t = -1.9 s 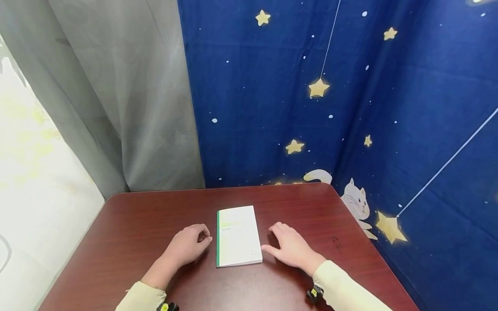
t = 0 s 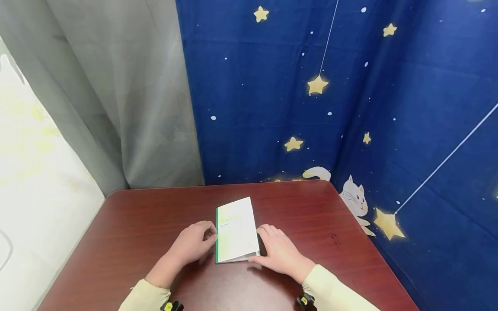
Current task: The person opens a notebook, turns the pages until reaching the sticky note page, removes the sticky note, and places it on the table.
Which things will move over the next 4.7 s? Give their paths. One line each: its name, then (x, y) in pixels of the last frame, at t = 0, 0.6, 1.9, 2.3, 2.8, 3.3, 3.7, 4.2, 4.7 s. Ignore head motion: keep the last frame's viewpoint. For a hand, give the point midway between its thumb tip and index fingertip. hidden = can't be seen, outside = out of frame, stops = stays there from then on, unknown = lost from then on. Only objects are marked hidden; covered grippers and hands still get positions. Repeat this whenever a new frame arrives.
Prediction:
white notebook with green spine: (237, 231) (235, 230) (233, 231) (233, 232) (231, 233) (223, 230) (218, 231) stops
left hand: (211, 238) (221, 233) (230, 224) (225, 222) (216, 217) (195, 219) (186, 230) (190, 240) (196, 243)
right hand: (248, 247) (241, 239) (227, 237) (228, 235) (232, 234) (238, 233) (242, 233) (244, 234) (245, 237)

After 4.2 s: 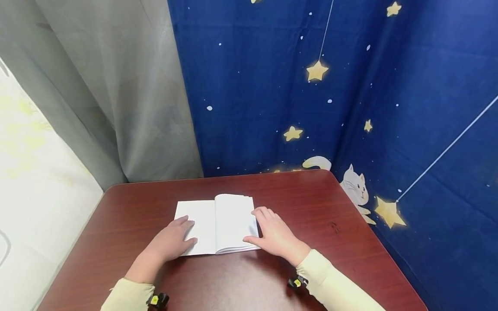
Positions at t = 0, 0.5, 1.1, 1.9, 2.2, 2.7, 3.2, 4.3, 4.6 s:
left hand: (189, 233) (196, 236) (196, 236) (196, 235) (197, 235) (197, 235) (196, 235) (212, 230) (228, 235)
right hand: (243, 227) (244, 230) (242, 233) (235, 240) (235, 242) (237, 246) (239, 244) (240, 237) (239, 235)

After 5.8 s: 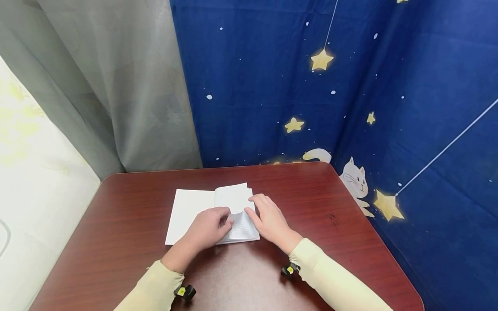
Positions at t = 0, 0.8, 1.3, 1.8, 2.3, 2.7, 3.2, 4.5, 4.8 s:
left hand: (225, 223) (208, 222) (189, 224) (170, 230) (162, 238) (162, 242) (163, 246) (201, 224) (201, 225)
right hand: (242, 206) (232, 221) unknown

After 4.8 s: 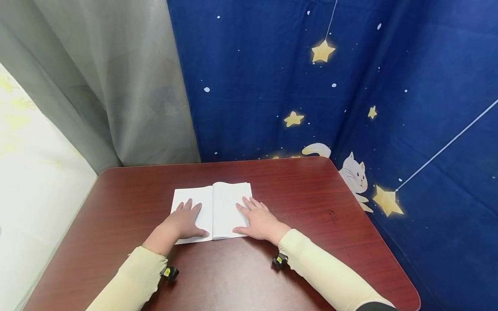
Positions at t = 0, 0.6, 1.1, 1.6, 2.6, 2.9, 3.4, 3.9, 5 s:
right hand: (230, 217) (232, 217) (232, 225) (233, 230) (238, 234) (239, 233) (239, 225) (236, 220) (230, 215)

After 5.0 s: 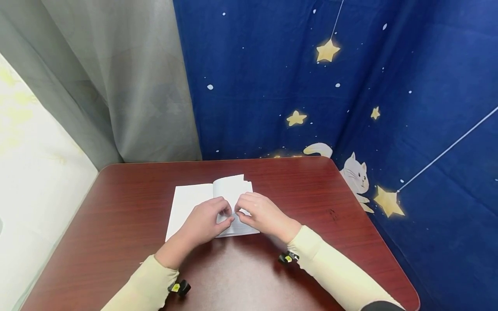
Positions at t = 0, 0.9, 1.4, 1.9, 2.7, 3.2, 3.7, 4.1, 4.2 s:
left hand: (226, 218) (215, 216) (199, 219) (181, 219) (159, 230) (156, 237) (157, 241) stops

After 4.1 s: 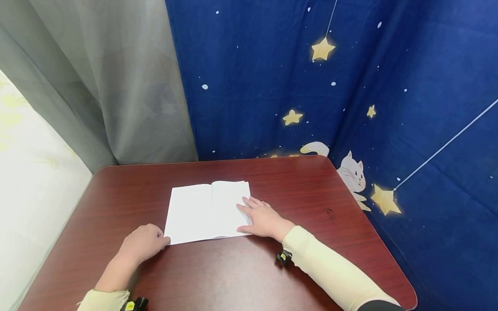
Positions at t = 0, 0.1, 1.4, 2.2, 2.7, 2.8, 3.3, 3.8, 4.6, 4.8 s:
left hand: (155, 244) (155, 243) (203, 220) stops

